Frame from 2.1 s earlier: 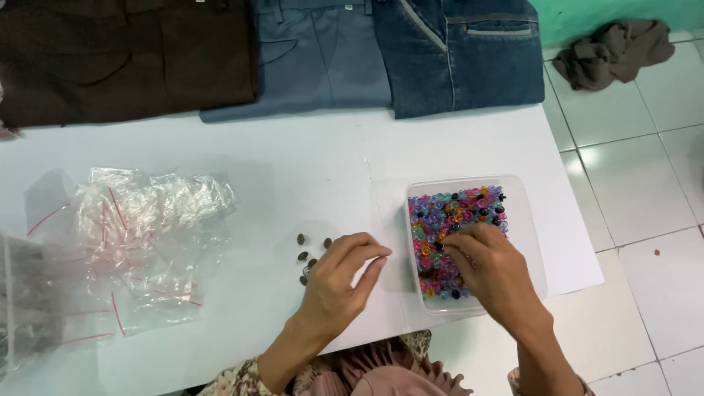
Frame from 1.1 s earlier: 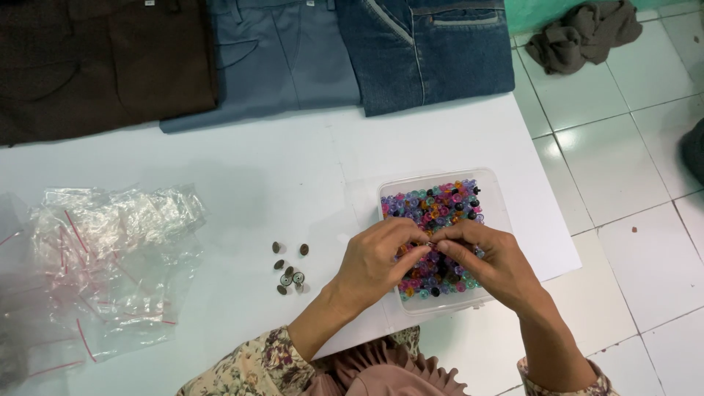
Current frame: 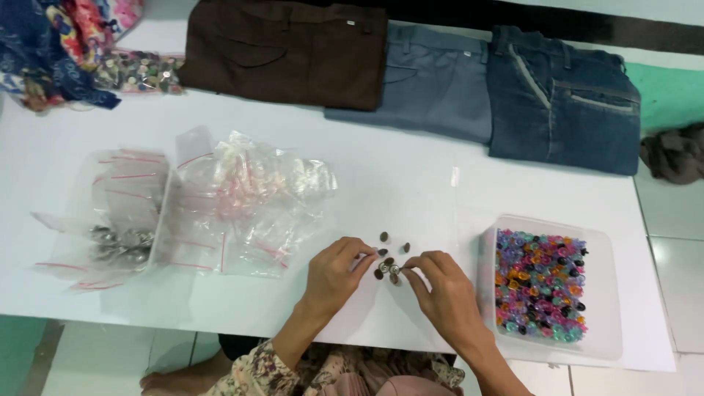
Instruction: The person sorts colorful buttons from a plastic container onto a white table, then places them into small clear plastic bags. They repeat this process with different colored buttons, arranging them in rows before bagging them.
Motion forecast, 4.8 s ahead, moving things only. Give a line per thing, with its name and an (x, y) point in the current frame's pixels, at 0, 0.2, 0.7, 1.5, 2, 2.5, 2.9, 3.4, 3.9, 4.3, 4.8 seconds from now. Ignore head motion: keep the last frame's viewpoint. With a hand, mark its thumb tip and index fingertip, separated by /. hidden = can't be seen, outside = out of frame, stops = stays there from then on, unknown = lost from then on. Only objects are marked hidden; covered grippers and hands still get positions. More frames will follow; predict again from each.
small clear zip bag with red seal: hidden hidden hidden (339, 262) (381, 234) (377, 236) (373, 231) (359, 219) (360, 212) (363, 221) (366, 225)
dark round metal button: (406, 247) (406, 247) (406, 247) (406, 247) (406, 247) (406, 247) (406, 247) (406, 247) (396, 246) (402, 224) hidden
left hand: (377, 256)/(371, 254) (374, 257)/(371, 256) (273, 287)/(271, 281) (333, 249)/(332, 241) (386, 217)/(370, 219) (383, 222)/(369, 221) (383, 248)/(385, 199) (370, 234)/(379, 206) (372, 231)/(377, 191) (376, 241)/(384, 201) (380, 246)/(389, 205)
right hand: (406, 272)/(408, 263) (400, 265)/(400, 255) (295, 263)/(293, 249) (347, 251)/(341, 244) (385, 227)/(382, 215) (381, 228)/(381, 227) (387, 241)/(387, 242) (419, 222)/(409, 216) (393, 248)/(387, 250) (396, 225)/(395, 218) (389, 228)/(390, 218)

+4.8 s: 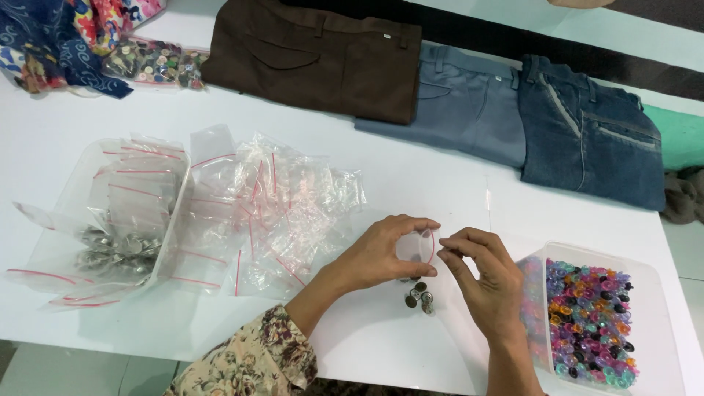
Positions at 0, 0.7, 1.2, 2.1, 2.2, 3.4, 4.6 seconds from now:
small clear zip bag with red seal: (415, 249) (404, 224) (408, 235) (411, 242) (411, 243) (402, 229) (412, 243)
dark round metal button: hidden (414, 266) (452, 246) hidden hidden hidden hidden
dark round metal button: (403, 280) (403, 280) (403, 280) (403, 280) (403, 280) (402, 280) (423, 243)
left hand: (435, 274)/(440, 227) (422, 247)/(422, 203) (426, 258)/(428, 213) (431, 268)/(436, 222) (431, 270)/(435, 223) (420, 251)/(421, 206) (431, 267)/(434, 222)
right hand: (443, 253)/(446, 242) (415, 276)/(407, 263) (452, 250)/(452, 238) (442, 258)/(440, 244) (442, 257)/(441, 244) (410, 283)/(398, 278) (452, 252)/(450, 240)

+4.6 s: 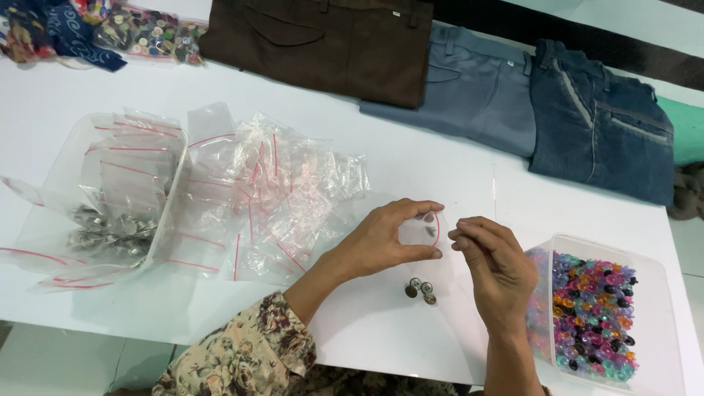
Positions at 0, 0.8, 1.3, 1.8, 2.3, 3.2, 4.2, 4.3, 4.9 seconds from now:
small clear zip bag with red seal: (419, 230) (412, 213) (412, 214) (412, 215) (411, 215) (410, 214) (419, 236) stops
dark round metal button: (430, 298) (430, 298) (430, 298) (430, 298) (426, 303) (421, 302) (456, 248) (451, 243) (420, 231)
left hand: (439, 255)/(443, 209) (431, 235)/(432, 192) (431, 235)/(432, 193) (430, 237)/(433, 193) (431, 237)/(432, 194) (428, 236)/(430, 194) (436, 264)/(445, 217) stops
right hand: (461, 240)/(460, 228) (424, 282)/(407, 280) (417, 294)/(395, 294) (425, 280)/(412, 273) (433, 300)/(416, 298) (427, 312)/(422, 299) (463, 249)/(466, 238) (460, 245)/(459, 234) (453, 240)/(450, 225)

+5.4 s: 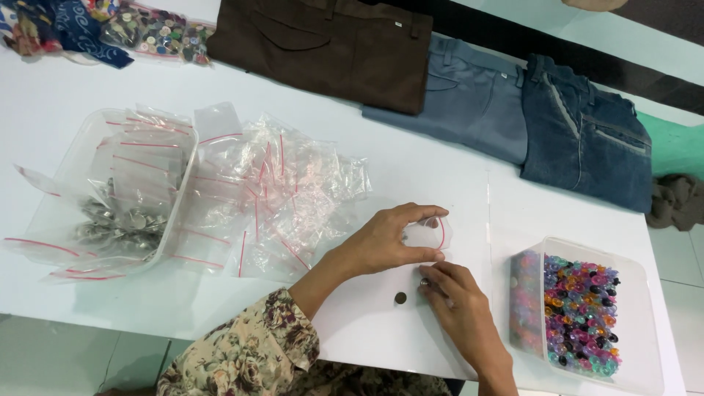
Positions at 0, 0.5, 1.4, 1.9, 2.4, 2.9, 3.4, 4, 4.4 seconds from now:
small clear zip bag with red seal: (425, 234) (425, 233) (424, 235) (423, 236) (423, 221) (415, 230) (449, 207) (450, 213) (437, 199)
dark round metal button: (400, 298) (400, 298) (456, 240) (463, 240) hidden hidden hidden hidden hidden
left hand: (442, 258)/(449, 217) (442, 258)/(448, 215) (442, 263)/(449, 217) (443, 262)/(449, 218) (438, 235)/(442, 203) (421, 205)/(438, 197) (433, 229)/(433, 205) (435, 243)/(432, 214) (425, 223)/(422, 215)
right hand: (426, 292)/(423, 270) (418, 302)/(410, 286) (464, 249)/(461, 236) (464, 242)/(463, 231) (464, 218)/(463, 205) (408, 251)/(408, 239) (440, 220)/(439, 219) (448, 220)/(447, 218) (441, 225)/(446, 200)

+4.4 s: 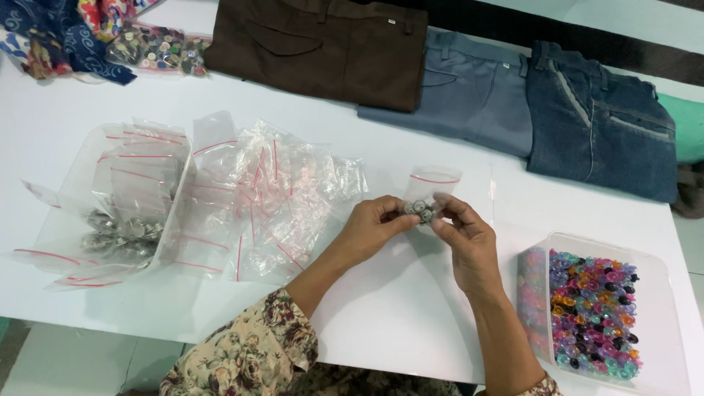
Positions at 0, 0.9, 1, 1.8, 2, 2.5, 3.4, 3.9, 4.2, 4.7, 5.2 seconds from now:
small clear zip bag with red seal: (428, 196) (434, 211) (429, 205) (428, 211) (432, 216) (429, 209) (428, 222) (424, 220) (424, 219) (408, 224) (385, 229)
left hand: (416, 220)/(414, 213) (424, 224)/(420, 216) (419, 219)/(417, 216) (420, 218)/(418, 219) (425, 227)/(424, 224) (420, 223)/(415, 219) (423, 225)/(422, 221) (418, 213)/(417, 210) (421, 216)/(419, 208) (417, 213)/(419, 214) (388, 224)/(393, 216)
right hand: (432, 222)/(438, 197) (424, 222)/(427, 215) (428, 219)/(427, 214) (424, 221)/(427, 217) (436, 217)/(434, 221) (423, 220)/(423, 218) (431, 219)/(431, 214) (420, 220)/(419, 221) (427, 218)/(427, 216) (428, 225)/(426, 223) (410, 225)/(407, 219)

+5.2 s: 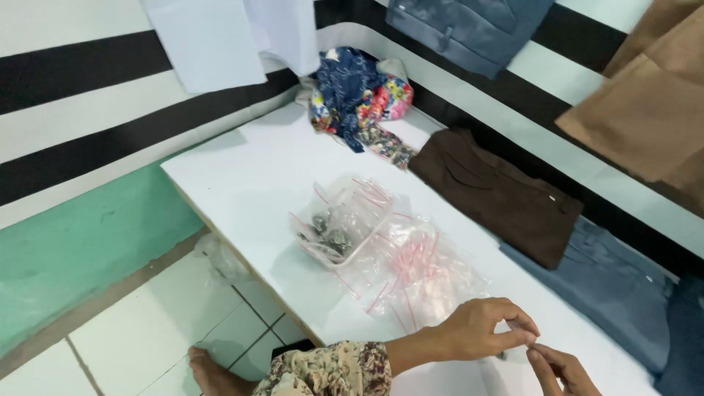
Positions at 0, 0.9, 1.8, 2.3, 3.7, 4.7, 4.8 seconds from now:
small clear zip bag with red seal: (515, 343) (346, 196) hidden hidden hidden hidden hidden
left hand: (532, 337)/(534, 335) (305, 211)/(308, 206) outside outside outside outside outside
right hand: (533, 355)/(530, 349) (372, 191)/(372, 183) outside outside outside outside outside

